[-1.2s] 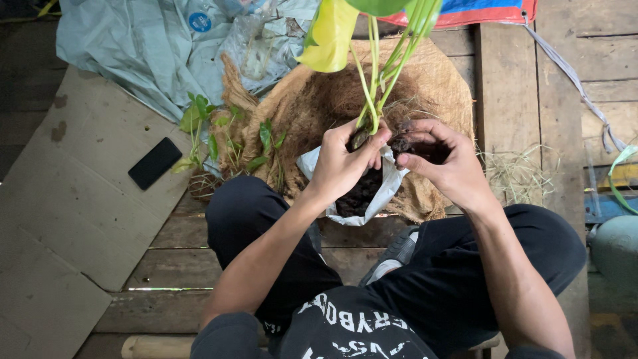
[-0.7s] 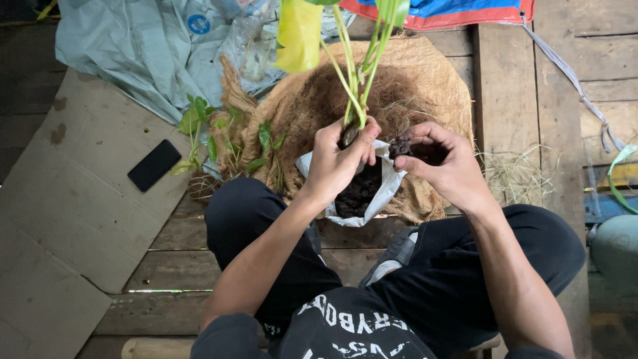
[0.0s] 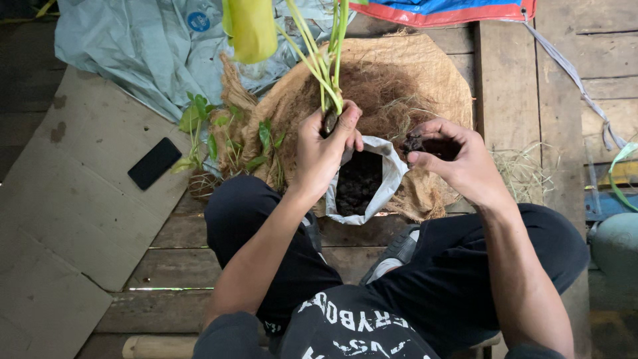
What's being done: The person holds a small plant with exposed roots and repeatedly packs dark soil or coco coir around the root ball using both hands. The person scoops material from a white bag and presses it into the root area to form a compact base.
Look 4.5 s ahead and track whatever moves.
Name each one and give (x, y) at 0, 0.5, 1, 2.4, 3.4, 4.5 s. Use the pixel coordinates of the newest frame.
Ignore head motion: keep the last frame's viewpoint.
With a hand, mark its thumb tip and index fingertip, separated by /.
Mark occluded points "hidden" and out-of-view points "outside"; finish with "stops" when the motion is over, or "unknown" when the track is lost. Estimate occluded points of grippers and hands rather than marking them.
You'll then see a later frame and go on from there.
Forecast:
leafy green plant with root ball: (327, 72) (341, 75) (341, 74) (303, 67) (292, 76) (296, 55)
clump of dark soil: (421, 145) (423, 133) (418, 132) (413, 126) (404, 117) (394, 136)
left hand: (355, 112)/(360, 116) (370, 121)/(374, 110) (367, 121)/(372, 112) (366, 114)/(349, 77) (358, 99)/(332, 69) (356, 108)/(348, 86)
right hand: (410, 160)/(416, 140) (422, 146)/(417, 126) (426, 140)/(418, 122) (404, 138)/(410, 121) (387, 125)/(401, 106) (379, 142)/(385, 120)

